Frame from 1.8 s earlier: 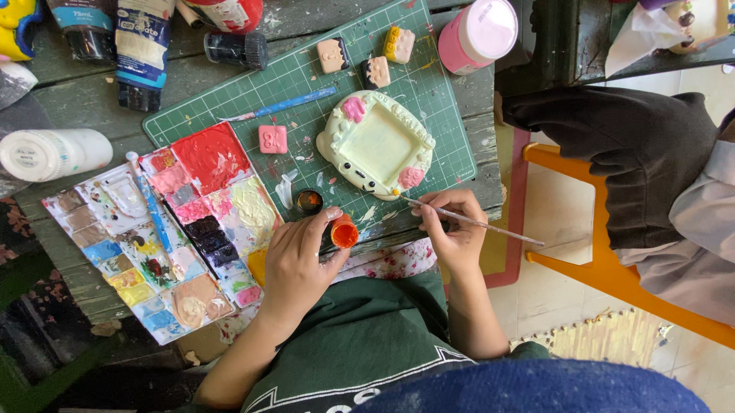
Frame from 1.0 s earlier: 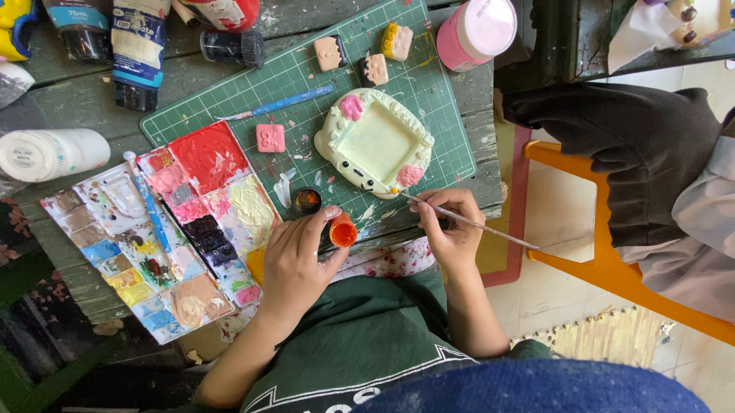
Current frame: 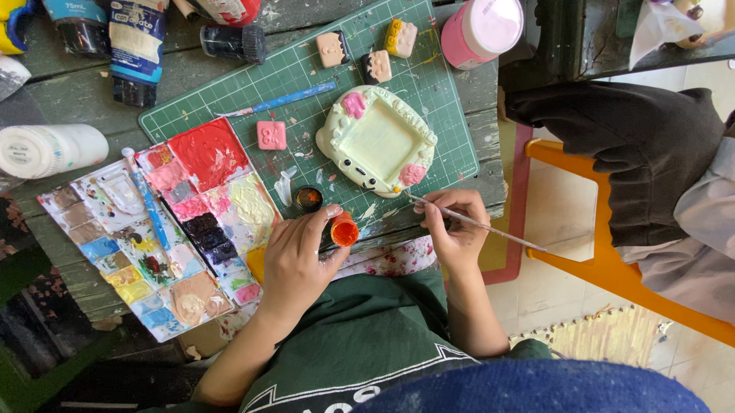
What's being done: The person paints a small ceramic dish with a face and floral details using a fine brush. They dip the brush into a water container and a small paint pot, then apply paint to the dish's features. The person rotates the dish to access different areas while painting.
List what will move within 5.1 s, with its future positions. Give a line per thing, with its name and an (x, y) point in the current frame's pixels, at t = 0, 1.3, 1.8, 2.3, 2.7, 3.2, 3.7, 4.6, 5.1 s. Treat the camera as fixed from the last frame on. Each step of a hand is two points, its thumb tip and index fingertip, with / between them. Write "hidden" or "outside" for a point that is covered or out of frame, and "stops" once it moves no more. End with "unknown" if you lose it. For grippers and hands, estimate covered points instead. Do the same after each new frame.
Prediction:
small orange paint pot: (343, 231) (345, 230) (344, 231) (344, 231) (344, 230) (344, 229) (344, 230) (230, 225) (243, 205)
left hand: (346, 237)/(332, 206) (346, 237)/(333, 204) (346, 239)/(332, 205) (347, 238)/(333, 204) (345, 237)/(332, 204) (346, 237)/(333, 204) (346, 239)/(333, 206) (247, 231)/(190, 209) (256, 213)/(197, 192)

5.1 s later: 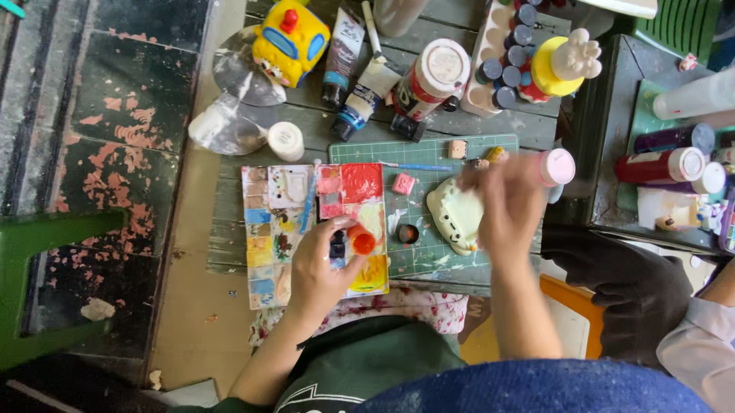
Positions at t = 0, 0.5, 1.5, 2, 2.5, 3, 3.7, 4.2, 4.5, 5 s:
thin pinkish-brown paintbrush: hidden (451, 287) (493, 322) (473, 337) (479, 332) stops
small orange paint pot: (362, 241) (404, 254) (431, 285) (429, 289) stops
left hand: (361, 251)/(343, 221) (395, 262)/(388, 233) (414, 299)/(417, 264) (411, 304)/(416, 267) stops
right hand: (491, 174)/(490, 176) (422, 274)/(436, 269) (469, 304)/(478, 299) (452, 301)/(464, 308) (458, 295)/(467, 301) (458, 295)/(467, 301) (460, 295)/(466, 301) stops

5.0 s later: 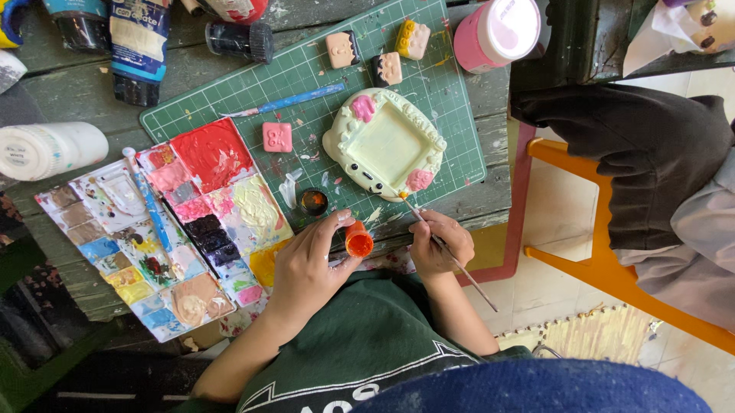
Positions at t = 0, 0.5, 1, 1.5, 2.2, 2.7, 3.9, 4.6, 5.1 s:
pale green ceramic dish with face and flowers: (386, 143) (386, 143) (386, 143) (386, 143) (398, 163) (405, 194) (168, 346) (186, 348) (250, 314)
thin pinkish-brown paintbrush: (451, 256) (517, 215) (469, 161) (469, 151) (480, 154) (484, 163) outside (482, 86) (444, 278)
small orange paint pot: (358, 241) (282, 163) (296, 43) (283, 39) stops
left hand: (357, 251)/(342, 211) (297, 178)/(260, 119) (307, 60)/outside (376, 200)/(343, 148) (377, 149)/(373, 114) (352, 141)/(414, 138) (88, 338)/(166, 234) (109, 341)/(188, 239) (218, 322)/(254, 238)
right hand: (426, 216)/(427, 224) (501, 177)/(502, 165) (460, 136)/(462, 115) (460, 125)/(462, 103) (476, 130)/(475, 108) (479, 139)/(472, 120) outside (428, 67)/(429, 77) (383, 281)/(401, 271)

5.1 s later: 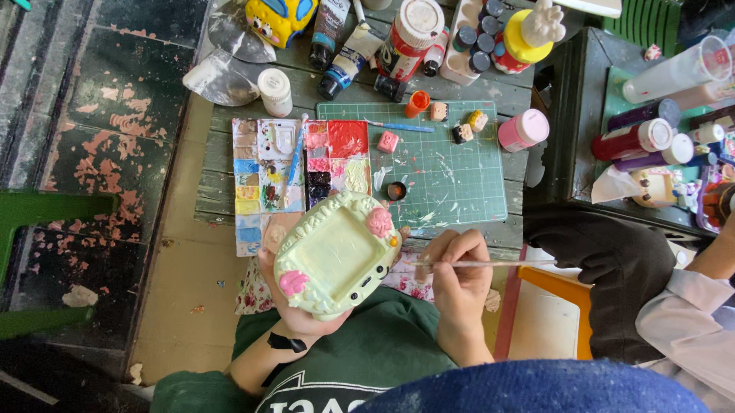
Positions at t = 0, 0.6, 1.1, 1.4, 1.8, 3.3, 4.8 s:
pale green ceramic dish with face and flowers: (335, 255) (334, 265) (335, 270) stops
thin pinkish-brown paintbrush: (482, 264) (485, 290) (489, 290) (490, 292) (491, 291) (495, 289) (497, 287)
left hand: (288, 271)/(321, 234) (311, 301)/(308, 246) (254, 286)/(317, 236) (253, 256)/(347, 206) (284, 292)/(319, 238) (310, 315)/(302, 247) (257, 266)/(332, 246)
right hand: (436, 261)/(450, 258) (426, 271)/(447, 267) (425, 276)/(444, 274) (426, 278)/(445, 275) (427, 277)/(444, 274) (438, 276)/(453, 277) (439, 277)/(453, 277)

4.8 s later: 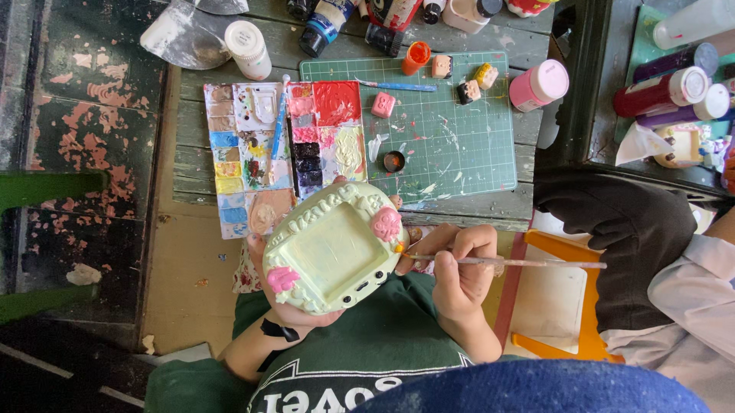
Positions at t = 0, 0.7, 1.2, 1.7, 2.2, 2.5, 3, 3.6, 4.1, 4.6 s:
thin pinkish-brown paintbrush: (505, 262) (507, 260) (506, 259) (515, 291) (507, 292) (511, 284) (515, 289) (510, 277) stops
left hand: (247, 242)/(327, 218) (278, 270)/(319, 227) (250, 241)/(335, 206) (346, 297)/(344, 252) (345, 299)/(331, 247) (348, 295)/(344, 248) (345, 298)/(333, 248) (263, 223)/(359, 188) (244, 234)/(360, 205) (244, 234)/(368, 206)
right hand: (441, 251)/(457, 251) (441, 252)/(456, 250) (447, 256)/(461, 251) (445, 271)/(463, 268) (436, 267)/(456, 268) (445, 266)/(463, 263) (441, 265)/(462, 264) (446, 264)/(463, 260) (439, 269)/(457, 264) (446, 270)/(461, 265)

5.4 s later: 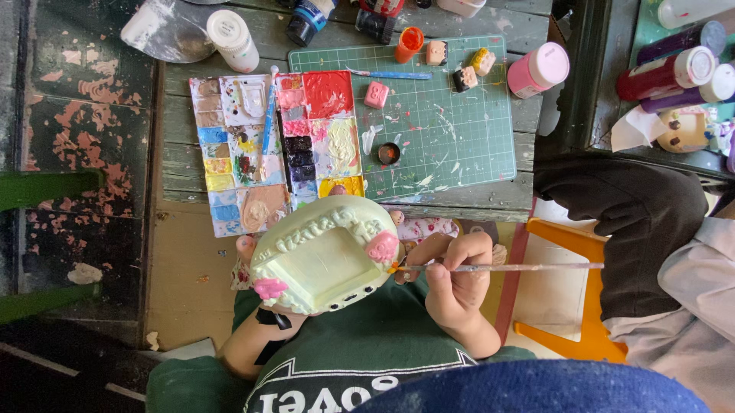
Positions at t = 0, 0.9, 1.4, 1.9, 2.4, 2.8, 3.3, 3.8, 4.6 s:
thin pinkish-brown paintbrush: (498, 267) (497, 257) (498, 255) (497, 255) (504, 267) (519, 244) (510, 230) (508, 222) (507, 220)
left hand: (232, 233)/(358, 201) (233, 234)/(342, 194) (233, 233)/(358, 202) (233, 235)/(351, 196) (238, 232)/(357, 199) (244, 228)/(359, 197) (244, 228)/(355, 201) (244, 221)/(340, 206) unknown
right hand: (432, 263)/(450, 257) (430, 257)/(447, 253) (430, 255)/(448, 252) (431, 256)/(447, 251) (440, 259)/(457, 254) (440, 253)/(456, 245) (428, 254)/(444, 249) (429, 249)/(440, 243) (430, 247)/(441, 241)

